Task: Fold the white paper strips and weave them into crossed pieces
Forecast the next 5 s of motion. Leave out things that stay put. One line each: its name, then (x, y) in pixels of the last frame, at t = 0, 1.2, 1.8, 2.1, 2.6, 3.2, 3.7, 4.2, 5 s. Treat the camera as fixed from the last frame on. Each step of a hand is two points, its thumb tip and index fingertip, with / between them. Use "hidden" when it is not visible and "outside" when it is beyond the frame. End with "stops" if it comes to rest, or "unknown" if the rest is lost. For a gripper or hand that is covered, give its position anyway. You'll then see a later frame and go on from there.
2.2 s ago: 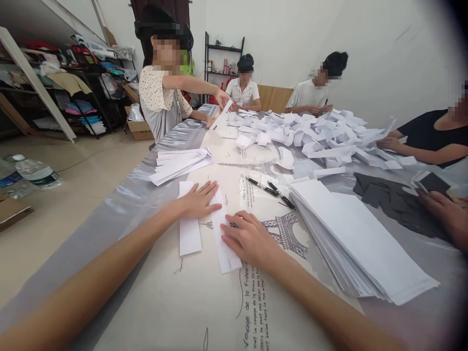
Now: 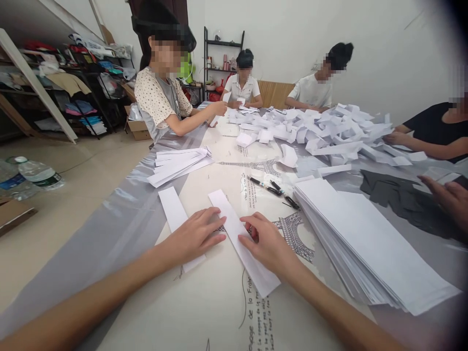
white paper strip with folded-in edges: (239, 237) (236, 240) (236, 243) (236, 242) (235, 241) (235, 237) (231, 234) (228, 231) (227, 231)
left hand: (224, 237)/(228, 223) (217, 229)/(223, 224) (224, 224)/(228, 211) (224, 232)/(228, 210) (221, 202)/(221, 205) (223, 196)/(219, 200) (226, 223)/(224, 200) (226, 223)/(223, 197) (224, 223)/(216, 198)
right hand: (244, 234)/(238, 223) (238, 245)/(224, 225) (238, 246)/(222, 227) (237, 246)/(222, 227) (237, 246)/(222, 228) (239, 245)/(222, 229) (235, 249)/(222, 226) (236, 259)/(222, 228) (242, 264)/(231, 233)

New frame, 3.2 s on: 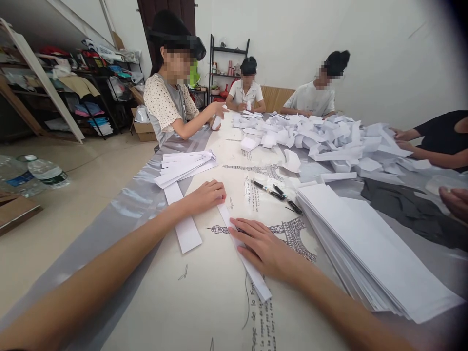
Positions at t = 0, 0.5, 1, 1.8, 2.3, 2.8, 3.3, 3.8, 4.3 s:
white paper strip with folded-in edges: (238, 239) (235, 236) (232, 233) (231, 233) (217, 225) (211, 228) (228, 229) (229, 221) (229, 224)
left hand: (227, 198)/(223, 203) (230, 225)/(228, 203) (230, 225)/(227, 200) (227, 225)/(220, 200) (231, 241)/(232, 240) (231, 233)/(236, 237) (220, 222)/(217, 228) (199, 215)/(213, 207) (199, 226)/(215, 215)
right hand: (242, 247)/(227, 231) (239, 251)/(227, 228) (239, 261)/(227, 230) (245, 266)/(235, 235) (250, 254)/(254, 256) (249, 242)/(257, 260) (259, 233)/(259, 247) (257, 229)/(249, 219) (258, 230)/(250, 226)

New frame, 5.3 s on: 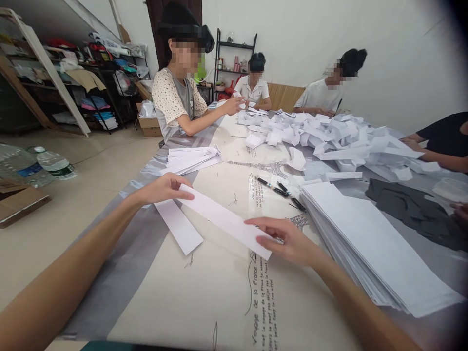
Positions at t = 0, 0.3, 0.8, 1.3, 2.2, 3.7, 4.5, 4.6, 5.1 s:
white paper strip with folded-in edges: (225, 219) (226, 213) (240, 208) (242, 204) (236, 221) stops
plain white paper strip: (175, 220) (175, 220) (175, 220) (225, 224) hidden hidden hidden hidden hidden
left hand: (196, 198)/(191, 198) (198, 189)/(196, 189) (182, 206)/(188, 193) (229, 240)/(229, 220) (227, 221)/(231, 203) (225, 222)/(228, 196) (226, 222)/(228, 196) (226, 222)/(228, 196) (226, 221)/(231, 198)
right hand: (258, 238)/(245, 228) (255, 236)/(244, 234) (264, 230)/(253, 224) (255, 225)/(250, 216) (232, 216)/(227, 197) (227, 209)/(222, 193) stops

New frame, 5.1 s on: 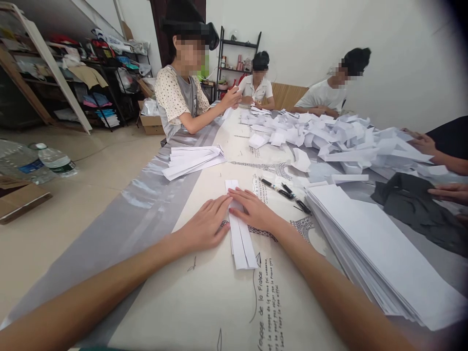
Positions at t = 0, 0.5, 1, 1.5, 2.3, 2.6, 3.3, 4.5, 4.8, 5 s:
white paper strip with folded-in edges: (240, 223) (239, 222) (239, 222) (237, 216) stops
left hand: (230, 223)/(235, 200) (230, 224)/(230, 199) (244, 279)/(237, 254) (241, 249)/(231, 257) (241, 251)/(236, 256) (241, 252)/(234, 255) (238, 252)/(230, 257) (236, 249)/(226, 254) (237, 248)/(235, 241) (239, 250)/(252, 244)
right hand: (230, 209)/(225, 194) (230, 210)/(225, 193) (230, 210)/(225, 194) (247, 221)/(239, 217) (251, 251)/(247, 255) (250, 250)/(256, 258) stops

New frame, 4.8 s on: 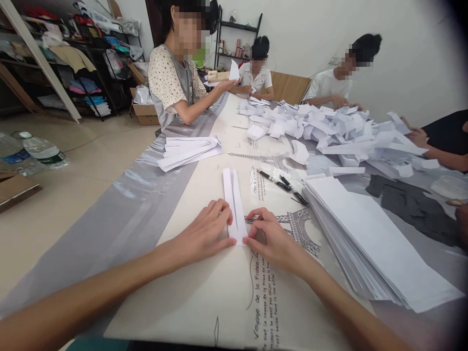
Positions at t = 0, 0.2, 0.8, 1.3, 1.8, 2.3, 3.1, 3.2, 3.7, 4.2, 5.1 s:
white paper strip with folded-in edges: (234, 206) (235, 206) (235, 206) (233, 206) (233, 206) (235, 207) (241, 212) (240, 212) (240, 209) stops
left hand: (233, 239)/(232, 232) (236, 241)/(249, 235) (236, 242)/(248, 233) (231, 233)/(243, 230) (230, 235)/(226, 236) (233, 235)/(228, 236) (230, 255)/(229, 256) (231, 253)/(230, 255) (236, 255)/(232, 255) (237, 239)/(234, 251) (237, 248)/(238, 248)
right hand: (246, 238)/(255, 246) (248, 238)/(254, 247) (252, 239)/(252, 239) (258, 251)/(241, 250) (258, 249)/(242, 250) (255, 245)/(247, 225) (253, 256)/(245, 261) (252, 255)/(245, 259) (250, 246)/(245, 252) (249, 244)/(252, 242) (251, 240)/(251, 240)

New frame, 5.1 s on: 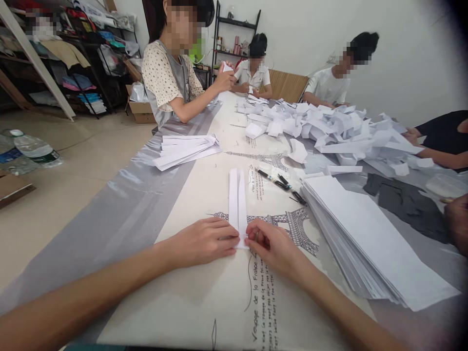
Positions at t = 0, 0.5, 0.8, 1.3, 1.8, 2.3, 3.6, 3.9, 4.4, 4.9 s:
white paper strip with folded-in edges: (238, 208) (238, 206) (236, 206) (237, 206) (237, 208) (237, 207) (240, 216) (241, 215) (247, 196) (250, 195)
left hand: (235, 249)/(235, 249) (231, 248)/(237, 251) (236, 252)/(234, 254) (237, 264)/(233, 252) (235, 254)/(237, 251) (234, 243)/(244, 239) (224, 223)/(215, 227) (215, 226)/(206, 231) (209, 188)/(205, 198) (208, 189)/(201, 201)
right hand: (249, 241)/(250, 240) (251, 237)/(250, 239) (254, 247)/(248, 251) (255, 256)/(252, 258) (256, 247)/(250, 250) (246, 251)/(247, 248) (290, 198)/(282, 195) (289, 195)/(284, 203) (300, 191)/(301, 211) (304, 190)/(306, 218)

